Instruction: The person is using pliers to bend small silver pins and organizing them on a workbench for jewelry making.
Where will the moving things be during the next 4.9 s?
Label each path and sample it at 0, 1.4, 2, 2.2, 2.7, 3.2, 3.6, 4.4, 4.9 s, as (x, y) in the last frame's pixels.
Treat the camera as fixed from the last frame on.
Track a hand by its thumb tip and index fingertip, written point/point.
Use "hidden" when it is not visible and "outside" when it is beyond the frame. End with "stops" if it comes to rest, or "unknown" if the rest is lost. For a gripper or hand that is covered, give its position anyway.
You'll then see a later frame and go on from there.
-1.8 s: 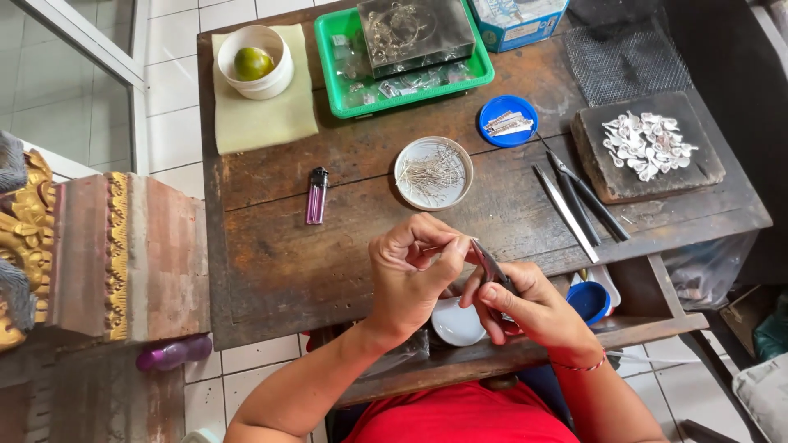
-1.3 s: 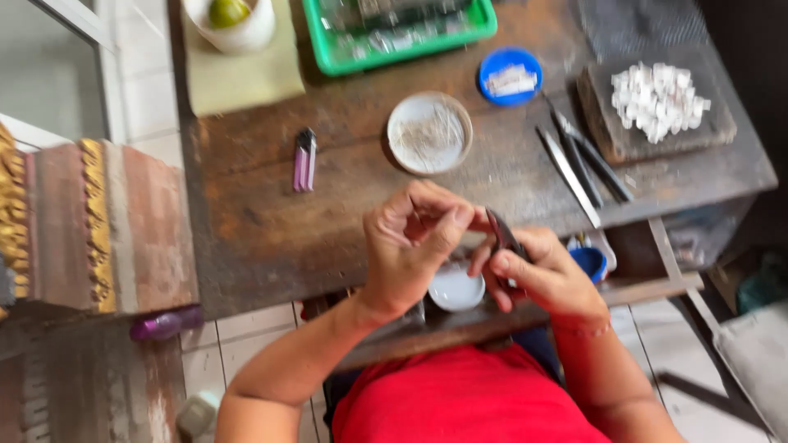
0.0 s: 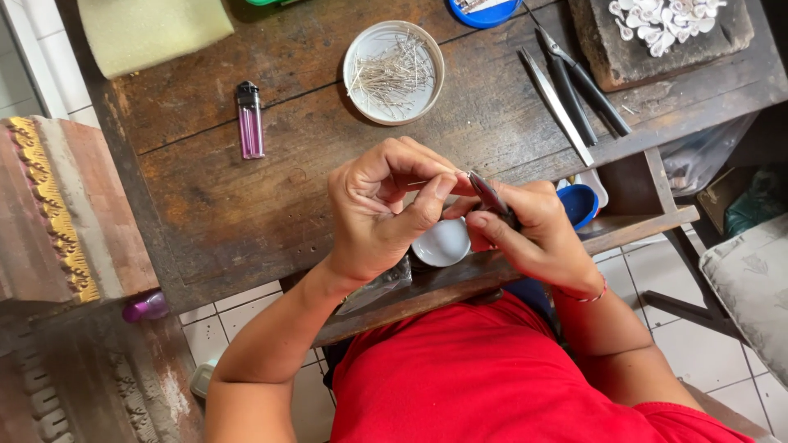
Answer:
black-handled pliers: (495, 203) (494, 208) (498, 196) (496, 195) (496, 189) (499, 193) (503, 173) (495, 184) (491, 174)
small silver pin: (431, 181) (471, 178) (463, 164) (463, 166) (454, 160) (456, 170) (397, 165) (396, 175) (396, 175)
left hand: (455, 181)/(449, 177) (471, 192)/(463, 186) (467, 177)/(461, 177) (467, 174)/(464, 180) (459, 168)/(456, 170) (456, 178)/(454, 175) (404, 156)/(402, 163) (352, 79)/(340, 70) (363, 89)/(359, 89)
right hand: (467, 215)/(462, 228) (477, 196)/(469, 196) (480, 198)/(467, 181) (484, 195)/(472, 182) (496, 183)/(481, 167) (504, 182)/(479, 150) (514, 172)/(482, 134) (515, 178)/(484, 144) (509, 168)/(478, 134)

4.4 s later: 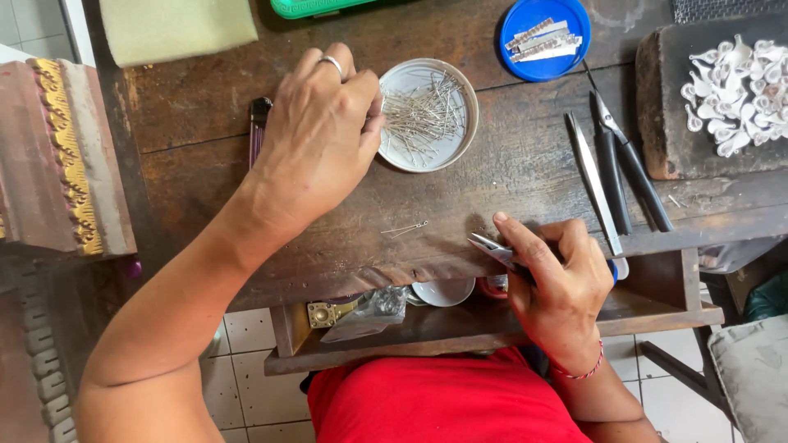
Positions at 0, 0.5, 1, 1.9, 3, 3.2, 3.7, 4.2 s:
black-handled pliers: (508, 257) (505, 250) (515, 252) (481, 264) (513, 260) (508, 264) (486, 307) (485, 313)
small silver pin: hidden hidden hidden (421, 227) (474, 235) (471, 236) (432, 260) (454, 273)
left hand: (376, 115)/(364, 106) (383, 139)/(378, 140) (417, 194)/(437, 170) (416, 245)/(420, 237) (476, 266)/(470, 259) (465, 261)/(465, 257) (450, 275)/(459, 270) (446, 283)/(445, 283)
right hand: (531, 252)/(505, 215) (526, 245)/(499, 209) (494, 253)/(481, 235) (491, 255)/(468, 220) (504, 261)/(498, 243) (493, 268)/(488, 239) (470, 330)/(439, 326) (472, 339)/(452, 341)

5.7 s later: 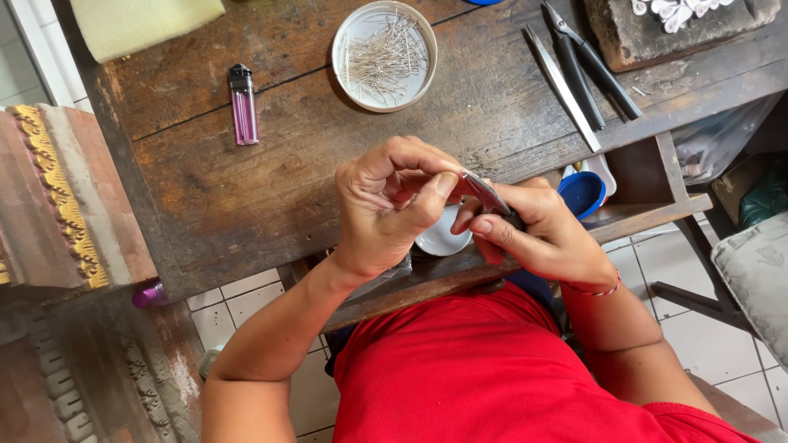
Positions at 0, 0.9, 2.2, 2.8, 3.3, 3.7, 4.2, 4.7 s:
black-handled pliers: (496, 204) (486, 190) (496, 157) (498, 169) (500, 156) (533, 164) (504, 166) (474, 168)
small silver pin: (459, 174) (452, 161) (394, 152) (394, 167) stops
left hand: (450, 178)/(446, 175) (447, 172)/(444, 169) (388, 147)/(389, 148) (377, 82)/(369, 55) (376, 50)/(368, 44) (379, 60)/(381, 66) (388, 137)/(388, 132) (409, 157)/(415, 154)
right hand: (474, 223)/(457, 230) (474, 191)/(460, 178) (518, 154)/(484, 118) (523, 167)/(490, 124) (520, 148)/(491, 117) (528, 144)/(505, 122) (738, 360)/(767, 357) (462, 169)/(456, 141)

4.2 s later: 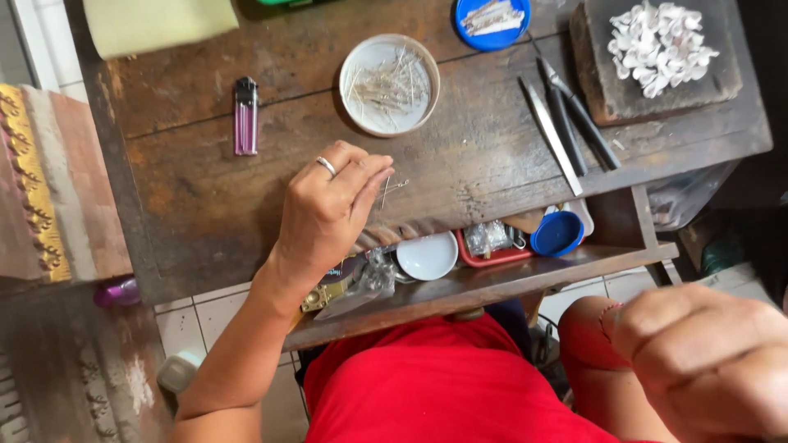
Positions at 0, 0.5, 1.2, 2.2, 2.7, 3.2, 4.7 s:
black-handled pliers: (493, 204) (465, 204) (493, 187) (491, 192) (487, 190) (487, 191) (486, 197)
small silver pin: hidden (414, 181) (394, 190) (394, 190) (394, 190) (394, 190) hidden
small silver pin: hidden hidden hidden (394, 137) (378, 155) (380, 174) hidden
left hand: (386, 166)/(387, 161) (406, 188)/(411, 186) (390, 158)/(381, 137) (383, 138)/(374, 140) (369, 157)/(369, 159) (368, 161)/(355, 144) (466, 174)/(449, 175)
right hand: (695, 414)/(720, 410) (454, 203)/(451, 177) (495, 185)/(484, 158) (506, 187)/(489, 162) (500, 184)/(487, 162) (501, 184)/(485, 164) (476, 200)/(468, 169)

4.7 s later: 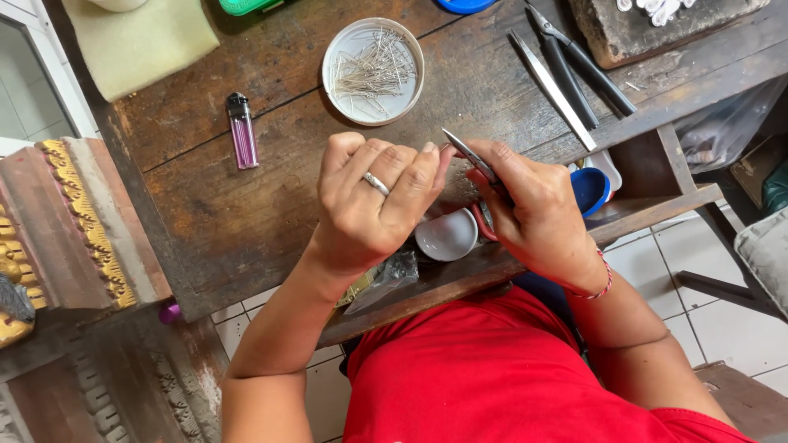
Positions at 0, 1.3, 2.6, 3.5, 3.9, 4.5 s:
black-handled pliers: (484, 167) (483, 206) (480, 195) (490, 207) (492, 204) (510, 189)
small silver pin: hidden (419, 178) (444, 167) (425, 188) (458, 183) (465, 175)
left hand: (452, 148)/(432, 152) (439, 187)/(439, 179) (429, 178)/(424, 180) (440, 188)/(437, 187) (448, 193)/(447, 191) (445, 183)/(446, 180)
right hand: (475, 172)/(461, 142) (465, 231)/(440, 238) (457, 208)/(441, 181) (469, 224)/(449, 219) (476, 202)/(461, 176) (522, 174)/(491, 139)

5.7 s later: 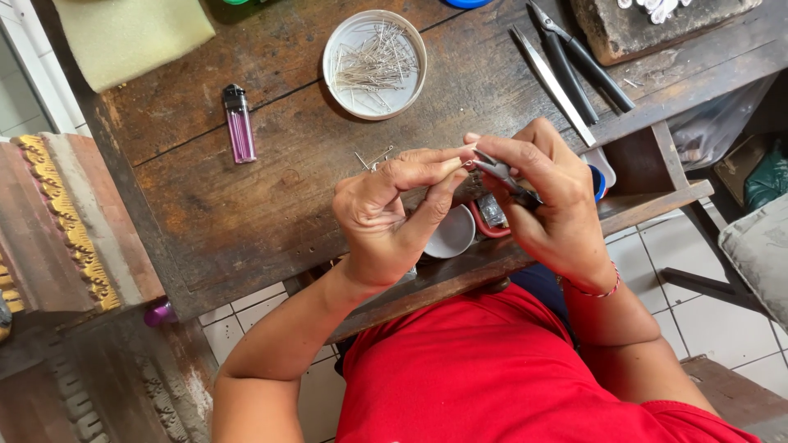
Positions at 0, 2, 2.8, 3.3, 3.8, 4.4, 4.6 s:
black-handled pliers: (511, 181) (505, 124) stops
left hand: (460, 177)/(456, 172) (363, 163)/(363, 173) (374, 171)/(368, 173) (367, 168)/(359, 165) (308, 177)/(318, 170) (332, 144)/(332, 141) (396, 128)/(389, 93)

